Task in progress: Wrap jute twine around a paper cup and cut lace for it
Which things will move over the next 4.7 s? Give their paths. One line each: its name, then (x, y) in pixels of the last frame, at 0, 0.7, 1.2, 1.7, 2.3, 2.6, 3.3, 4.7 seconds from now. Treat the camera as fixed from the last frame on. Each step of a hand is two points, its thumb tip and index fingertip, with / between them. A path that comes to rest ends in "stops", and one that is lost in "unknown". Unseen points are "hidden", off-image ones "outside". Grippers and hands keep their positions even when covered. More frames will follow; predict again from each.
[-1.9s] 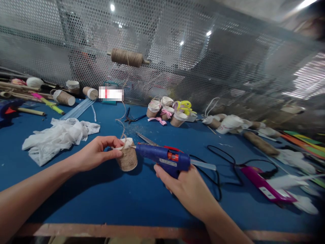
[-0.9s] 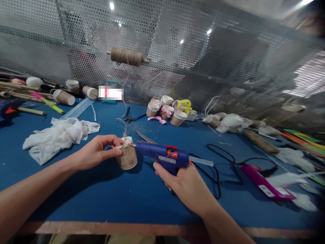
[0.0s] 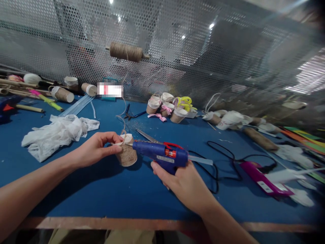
twine-wrapped paper cup: (127, 152) (127, 151) (127, 150) (126, 149) (125, 171) (123, 169) (122, 173) (120, 181)
blue hot glue gun: (163, 153) (165, 148) (167, 137) (158, 123) (160, 130) stops
jute twine strand: (123, 122) (124, 122) (123, 121) (119, 121) (118, 123) (128, 122) stops
left hand: (123, 147)/(118, 149) (122, 147)/(117, 150) (122, 147)/(117, 150) (120, 147)/(114, 148) (121, 164)/(116, 163) (121, 158)/(118, 158) (123, 162)/(119, 161) (119, 166)/(114, 164)
right hand: (152, 161)/(154, 168) (156, 155)/(159, 167) (157, 144)/(159, 153) (157, 126)/(159, 126) (123, 134)/(125, 147) (137, 149)/(141, 156) (139, 158)/(143, 166) (137, 165)/(137, 166)

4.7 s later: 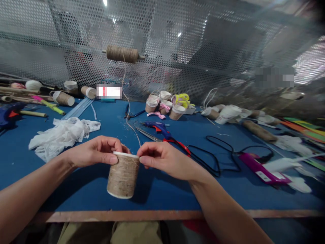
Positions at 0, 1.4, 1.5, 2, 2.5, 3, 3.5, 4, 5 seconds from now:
twine-wrapped paper cup: (123, 176) (124, 161) (123, 164) (125, 167) (129, 147) (127, 156) (130, 156) (129, 157) (126, 160)
jute twine strand: (127, 123) (129, 121) (129, 121) (130, 121) (133, 117) (126, 115) (130, 118) stops
left hand: (121, 161)/(116, 160) (120, 136)/(122, 137) (128, 154)/(127, 144) (127, 161)/(128, 148) (131, 156)/(129, 133) (120, 153)/(135, 142) (131, 163)/(133, 144) (136, 152)/(131, 154) (128, 148)/(123, 154)
right hand: (138, 160)/(138, 161) (138, 153)/(138, 156) (137, 155)/(138, 158) (139, 157)/(139, 160) (144, 144)/(143, 147) (145, 148)/(147, 151) (141, 149)/(139, 151) (138, 148)/(134, 149) (145, 139)/(138, 136)

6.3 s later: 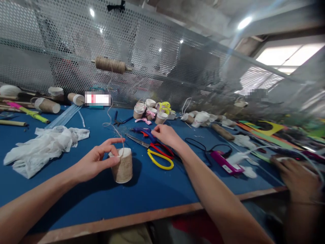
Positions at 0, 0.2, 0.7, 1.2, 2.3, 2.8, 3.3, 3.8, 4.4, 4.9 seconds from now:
twine-wrapped paper cup: (122, 166) (123, 165) (122, 160) (120, 149) stops
blue hot glue gun: (145, 133) (146, 132) (152, 131) (144, 148) (145, 151) (145, 149) (148, 146) (147, 148) (149, 144) (145, 151)
jute twine strand: (111, 124) (107, 126) (106, 125) (97, 129) (100, 129) stops
left hand: (121, 156)/(117, 163) (121, 157)/(116, 163) (118, 151)/(113, 157) (115, 144)/(111, 150) (116, 145)/(112, 151) stops
right hand: (151, 132)/(152, 135) (146, 133)/(146, 132) (148, 142)/(146, 142) (141, 160)/(139, 163) (144, 166)/(135, 162) (145, 163)/(136, 160) (144, 158)/(143, 162) (142, 159)/(140, 162) (143, 155)/(145, 164) (142, 164)/(139, 167)

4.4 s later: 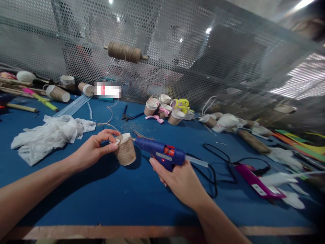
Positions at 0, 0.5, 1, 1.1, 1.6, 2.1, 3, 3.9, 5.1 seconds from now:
twine-wrapped paper cup: (125, 150) (125, 151) (125, 151) (126, 151) (126, 150) (126, 150) (125, 151) (125, 150) (127, 156)
blue hot glue gun: (162, 151) (157, 159) (159, 160) (160, 158) (163, 153) (162, 149) (157, 160) (162, 151) (155, 125)
right hand: (151, 159)/(153, 169) (149, 170)/(145, 171) (149, 168)/(144, 169) (151, 167)/(146, 170) (154, 163)/(150, 169) (154, 160)/(150, 166) (149, 172)/(141, 167) (152, 160)/(150, 167) (154, 127)/(155, 127)

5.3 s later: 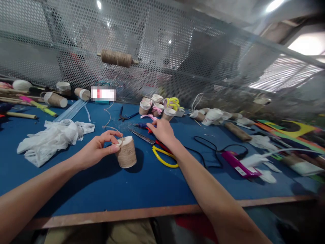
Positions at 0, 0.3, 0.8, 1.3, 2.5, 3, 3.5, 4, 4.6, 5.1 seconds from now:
twine-wrapped paper cup: (126, 152) (127, 159) (126, 159) (127, 163) (129, 164) (127, 164) (127, 167) (127, 164) (133, 163) (128, 149)
blue hot glue gun: (147, 127) (151, 128) (151, 128) (151, 128) (151, 128) (151, 128) (151, 128) (151, 128) (149, 127) (162, 121)
jute twine strand: (107, 126) (109, 129) (130, 126) (127, 128) (126, 127) (128, 127) (125, 127) (125, 124) (123, 119) (119, 120)
left hand: (121, 145)/(117, 150) (123, 151)/(118, 155) (122, 148)/(117, 152) (122, 150)/(118, 155) (129, 163)/(124, 157) (130, 161)/(119, 161) (131, 159)/(127, 160) (127, 153)/(123, 158) (127, 152)/(123, 157) (122, 146)/(119, 150)
right hand: (146, 124)/(147, 127) (116, 135)/(119, 141) (138, 141)/(142, 145) (139, 145)/(143, 149) (135, 149)/(139, 150) (134, 150)/(139, 151) (133, 150)/(137, 151) (130, 148)/(133, 150) (150, 125)/(150, 124) (157, 130)/(158, 131)

